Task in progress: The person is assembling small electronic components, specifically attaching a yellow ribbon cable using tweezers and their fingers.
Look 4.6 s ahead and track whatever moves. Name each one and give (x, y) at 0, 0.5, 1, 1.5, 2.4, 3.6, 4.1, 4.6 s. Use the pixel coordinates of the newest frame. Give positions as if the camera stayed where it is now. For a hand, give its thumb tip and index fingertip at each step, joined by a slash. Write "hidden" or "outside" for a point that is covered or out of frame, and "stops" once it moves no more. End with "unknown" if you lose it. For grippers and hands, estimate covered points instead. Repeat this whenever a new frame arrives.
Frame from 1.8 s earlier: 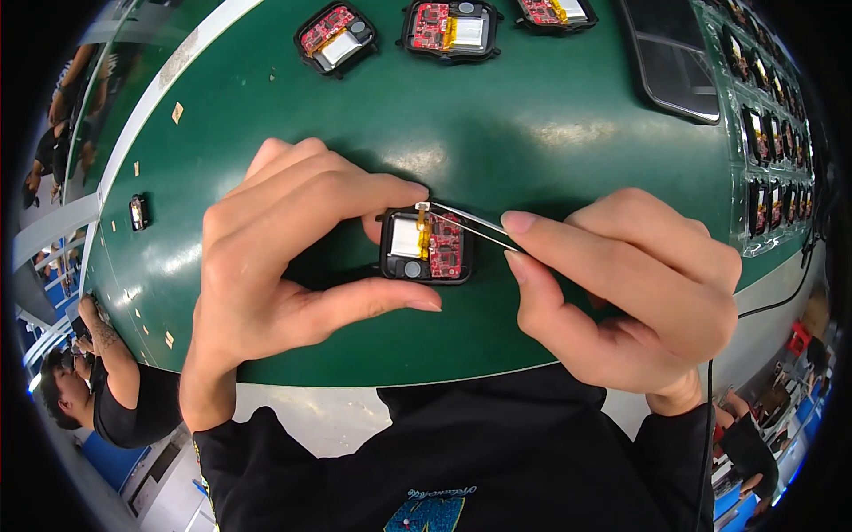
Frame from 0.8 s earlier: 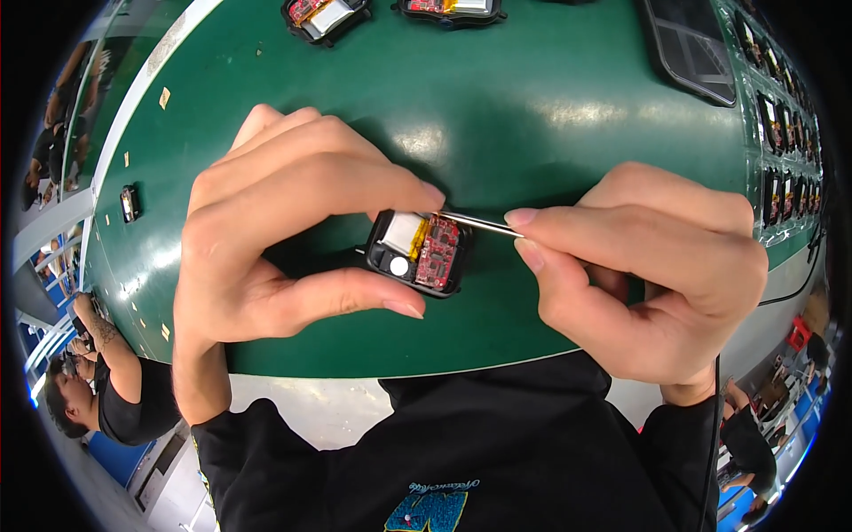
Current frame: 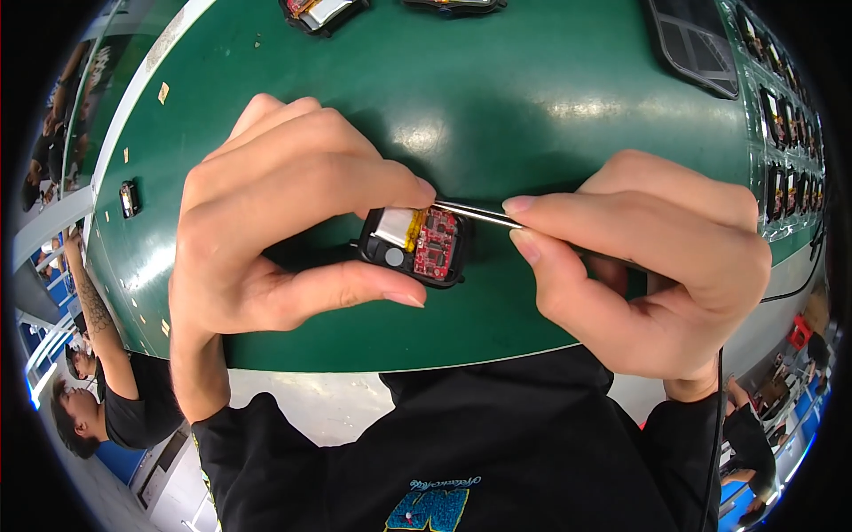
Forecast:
metal tweezers: (516, 222) (513, 225) (511, 221) (503, 225) (585, 228) (582, 202) (520, 234) (530, 234)
open black watch case with red circuit board: (415, 242) (415, 239) (415, 233) (413, 230) (390, 55) stops
open black watch case with red circuit board: (129, 198) (129, 198) (129, 198) (129, 198) (129, 198) (408, 223) (409, 242) (402, 239)
left hand: (401, 320)/(391, 190) (401, 307)/(391, 188) (408, 307)/(394, 183) (402, 308)/(393, 181) (351, 137)/(354, 34) (401, 289)/(404, 172) (400, 317)/(402, 180) (400, 320)/(378, 180)
right hand: (561, 231)/(525, 205) (556, 231)/(528, 210) (547, 225)/(524, 209) (539, 229)/(518, 220) (573, 226)/(570, 194) (570, 200)/(566, 170) (537, 239)/(510, 210) (546, 244)/(525, 200)

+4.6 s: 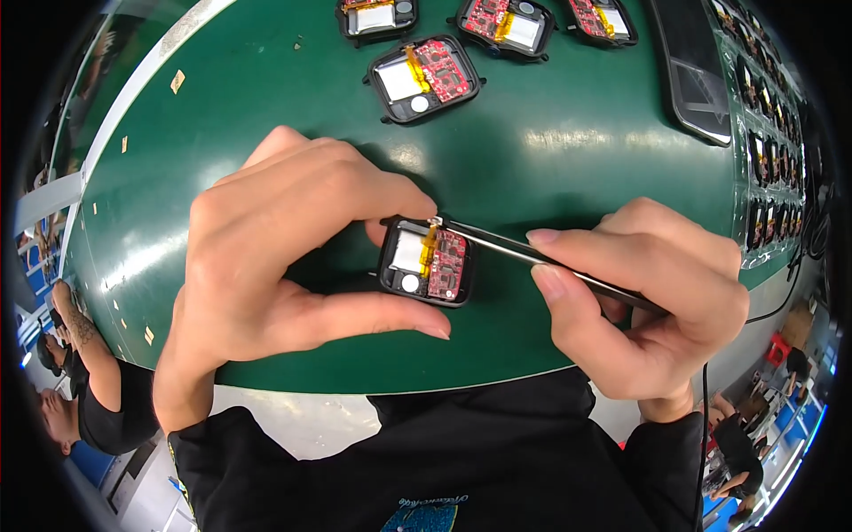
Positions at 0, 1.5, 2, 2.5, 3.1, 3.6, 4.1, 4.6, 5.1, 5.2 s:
metal tweezers: (549, 263) (546, 194) (511, 162) stops
left hand: (414, 341)/(410, 204) (367, 237)/(411, 214) (374, 263)/(393, 240) (373, 279)/(382, 244) (373, 292)/(384, 250) (368, 291)/(384, 246) (357, 287)/(377, 244) (358, 289)/(378, 249) (358, 295)/(367, 248) (357, 300)/(365, 245)
right hand: (560, 272)/(550, 233) (540, 253)/(534, 210) (470, 269)/(449, 246) (475, 266)/(454, 236) (475, 252)/(457, 235) (483, 241)/(454, 230) (476, 243)/(445, 238) (475, 238)/(449, 233) stops

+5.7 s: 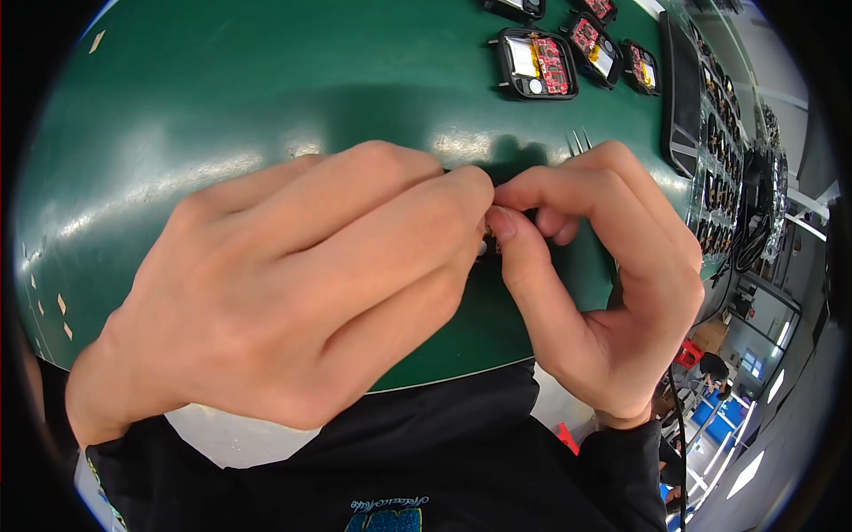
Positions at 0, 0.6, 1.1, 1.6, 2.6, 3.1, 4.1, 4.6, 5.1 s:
open black watch case with red circuit board: (489, 234) (491, 239) (495, 242) hidden hidden hidden (503, 242) (502, 227) (467, 223)
left hand: (377, 279)/(439, 216) (388, 282)/(446, 217) (408, 273)/(444, 210) (416, 247)/(435, 222) (430, 243)/(451, 217) (421, 247)/(444, 224) (414, 249)/(460, 210) (366, 288)/(423, 215) (388, 280)/(435, 215)
right hand: (523, 215)/(525, 198) (528, 220)/(534, 211) (529, 228)/(532, 213) (526, 237)/(532, 214) (526, 244)/(531, 212) (525, 245)/(531, 219) (533, 232)/(535, 221) (556, 255)/(570, 248) (631, 255)/(638, 250)

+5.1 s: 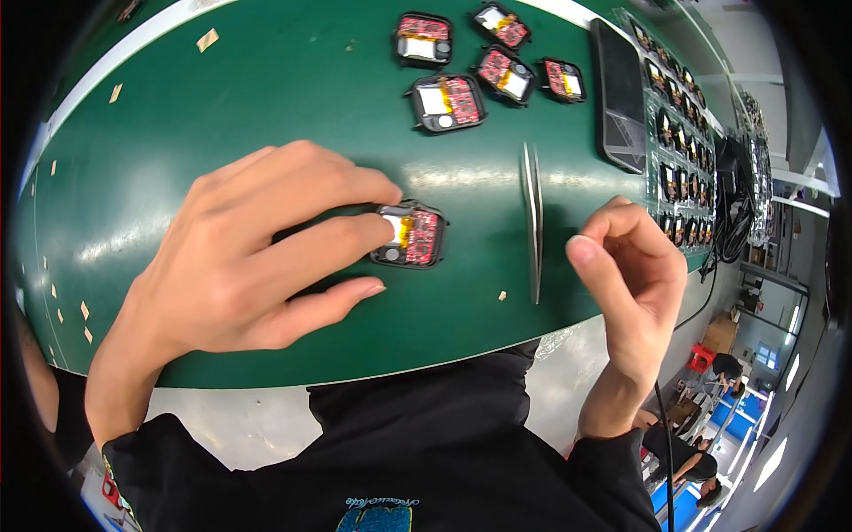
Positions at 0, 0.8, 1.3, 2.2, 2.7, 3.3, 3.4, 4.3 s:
metal tweezers: (534, 222) (544, 202) (480, 233) (460, 234) (460, 236) (464, 241) stops
open black watch case with red circuit board: (407, 234) (392, 237) (384, 234) (388, 232) (382, 242) (382, 249) stops
left hand: (352, 285)/(377, 229) (368, 301)/(384, 193) (374, 308)/(361, 183) (378, 310)/(361, 182) (370, 328)/(352, 187) (368, 332)/(350, 195) stops
right hand: (569, 249)/(578, 244) (541, 205)/(532, 186) (483, 235)/(474, 224) (477, 240)/(476, 202) (483, 242)/(474, 214) (488, 248)/(473, 227) stops

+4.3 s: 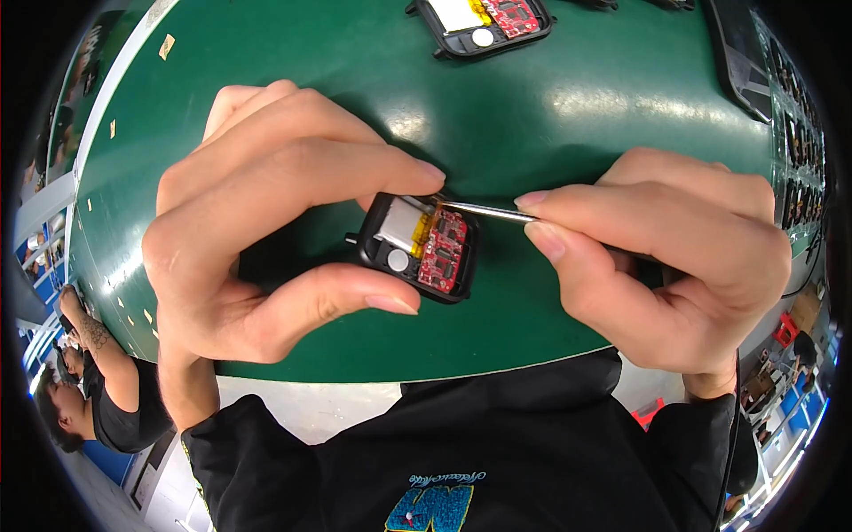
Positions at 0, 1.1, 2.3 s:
metal tweezers: (535, 219) (526, 231) (656, 239)
open black watch case with red circuit board: (421, 245) (432, 235) (453, 187)
left hand: (406, 345)/(377, 172) (416, 323)/(395, 164) (445, 235)/(460, 152)
right hand: (574, 227)/(546, 203) (549, 238)/(537, 205) (639, 231)/(644, 196)

